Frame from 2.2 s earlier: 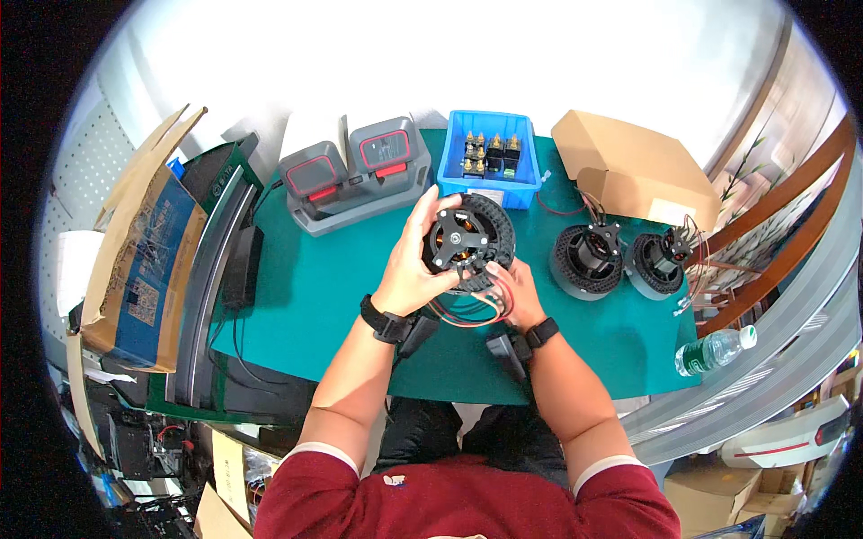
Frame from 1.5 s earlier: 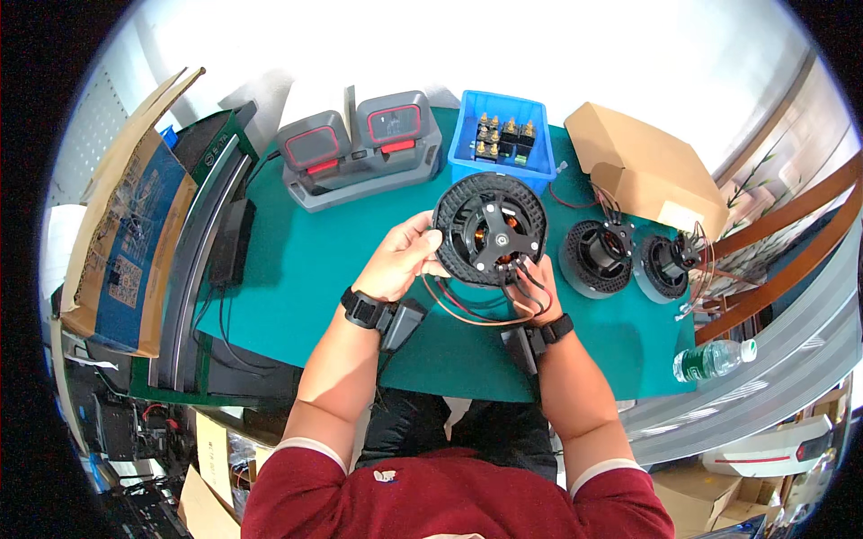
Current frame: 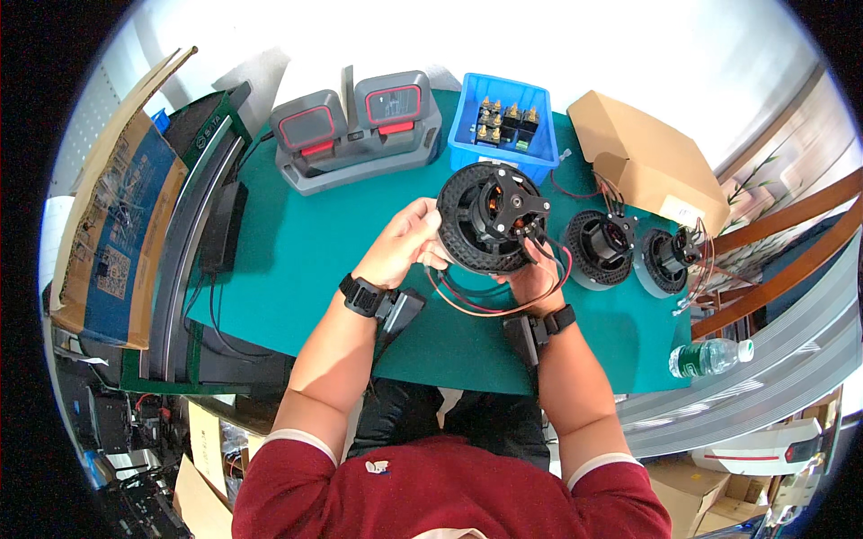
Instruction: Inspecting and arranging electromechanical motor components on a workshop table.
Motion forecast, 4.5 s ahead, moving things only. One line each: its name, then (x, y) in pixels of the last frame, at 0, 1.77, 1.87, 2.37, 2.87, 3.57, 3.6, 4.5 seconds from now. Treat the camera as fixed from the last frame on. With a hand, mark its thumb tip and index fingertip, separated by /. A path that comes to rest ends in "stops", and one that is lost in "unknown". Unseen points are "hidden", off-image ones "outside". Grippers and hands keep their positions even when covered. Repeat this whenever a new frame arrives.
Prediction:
left hand: (433, 211)/(451, 210) (448, 218)/(448, 219) (449, 221)/(449, 218) (453, 226)/(453, 212) (448, 226)/(457, 199) (447, 222)/(457, 203) (447, 223)/(457, 202) (456, 243)/(457, 195)
right hand: (525, 239)/(507, 228) (529, 233)/(502, 227) (529, 237)/(504, 228) (529, 242)/(510, 226) (523, 251)/(515, 220) (519, 242)/(510, 219) (520, 242)/(511, 219) (507, 276)/(520, 229)

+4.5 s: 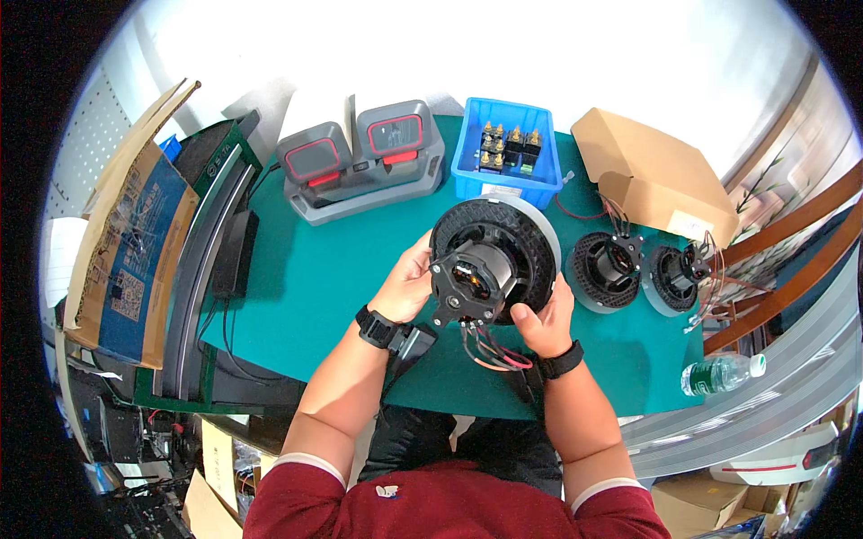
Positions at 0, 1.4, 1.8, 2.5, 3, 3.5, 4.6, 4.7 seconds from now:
black and silver blower motor with wires: (492, 261) (499, 254) (498, 251) (497, 248) (497, 247) (474, 230) stops
left hand: (459, 273)/(460, 224) (459, 256)/(469, 235) (458, 253)/(468, 239) (459, 248)/(466, 249) (454, 254)/(464, 241) (438, 247)/(438, 225) (437, 248)/(429, 220) (437, 248)/(429, 220)
right hand: (509, 305)/(524, 255) (528, 287)/(525, 252) (529, 278)/(523, 249) (538, 265)/(523, 256) (516, 281)/(518, 257) (576, 250)/(546, 242) (516, 272)/(517, 267) (511, 277)/(515, 270)

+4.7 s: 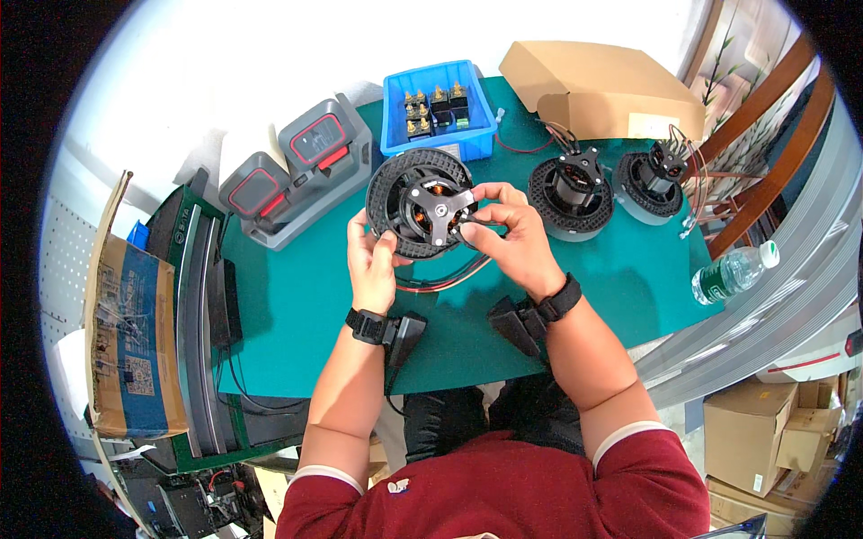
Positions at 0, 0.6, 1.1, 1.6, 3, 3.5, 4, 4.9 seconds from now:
black and silver blower motor with wires: (422, 203) (421, 204) (421, 203) (420, 202) (394, 198) (362, 188) (369, 188) (432, 205)
left hand: (389, 230)/(376, 206) (390, 230)/(376, 206) (388, 230)/(375, 207) (389, 229)/(377, 207) (363, 223)/(394, 213) (340, 218)/(369, 208) (346, 217)/(375, 208) (393, 227)/(403, 221)
right hand: (466, 233)/(470, 225) (462, 245)/(472, 234) (476, 230)/(472, 228) (478, 225)/(479, 226) (453, 269)/(452, 260) (467, 235)/(455, 237) (466, 247)/(454, 239) (442, 271)/(460, 187)

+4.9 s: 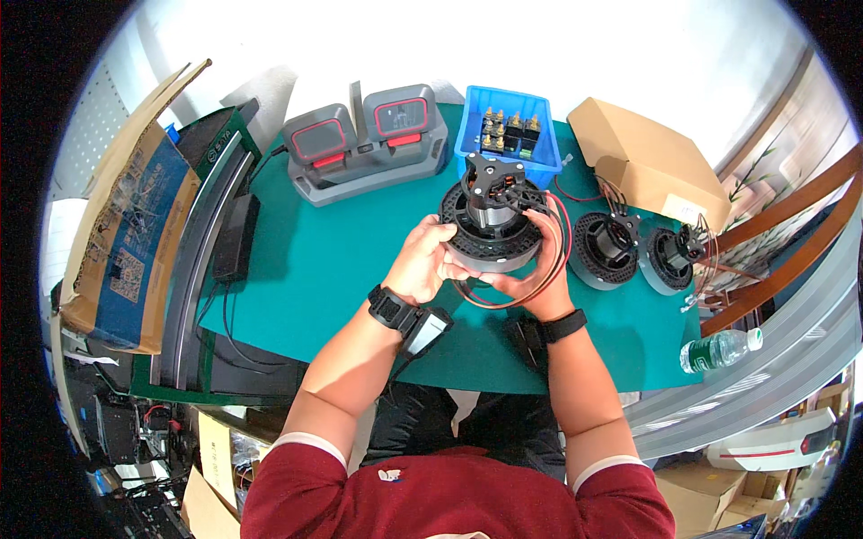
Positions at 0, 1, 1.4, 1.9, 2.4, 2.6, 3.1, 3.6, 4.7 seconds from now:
black and silver blower motor with wires: (492, 216) (514, 204) (526, 206) (509, 215) (490, 206) stops
left hand: (448, 223)/(456, 221) (435, 207)/(454, 202) (477, 245)/(454, 180) (481, 255)/(466, 203) (456, 221)/(455, 199) (455, 221)/(454, 203) (454, 219)/(457, 201) (456, 221)/(456, 206) (476, 240)/(453, 196)
right hand: (482, 278)/(527, 209) (522, 270)/(551, 207) (592, 254)/(530, 201) (587, 240)/(506, 212) (545, 229)/(490, 229) (545, 230)/(490, 232) (542, 228)/(491, 235) (543, 228)/(489, 239) (518, 256)/(556, 195)

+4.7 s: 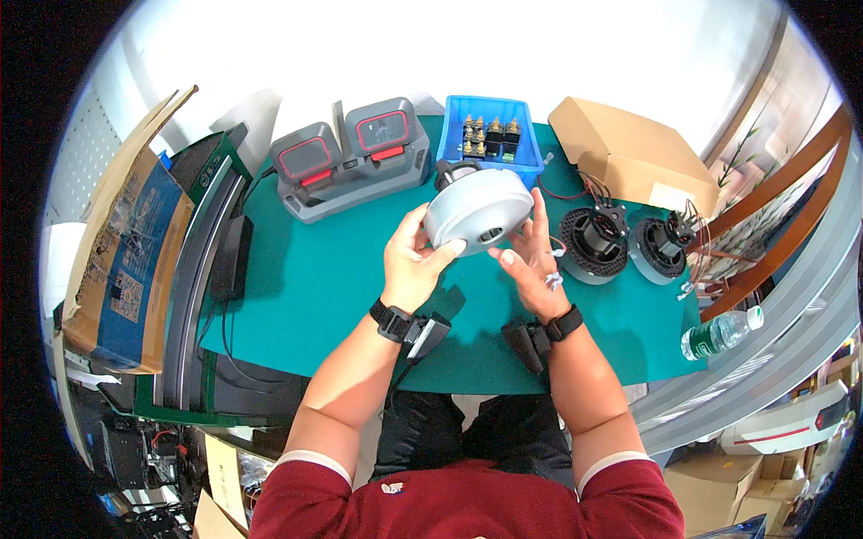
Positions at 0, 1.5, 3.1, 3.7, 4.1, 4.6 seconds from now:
black and silver blower motor with wires: (477, 208) (504, 241) (482, 222) (488, 229) (494, 237) (488, 241)
left hand: (462, 244)/(438, 203) (445, 225)/(484, 247) (440, 236)/(448, 205) (444, 243)/(454, 206) (449, 248)/(460, 211) (449, 243)/(459, 228)
right hand: (504, 255)/(539, 193) (568, 237)/(539, 208) (549, 215)/(494, 213) (565, 214)/(529, 196) (591, 220)/(588, 186) (568, 222)/(580, 188)

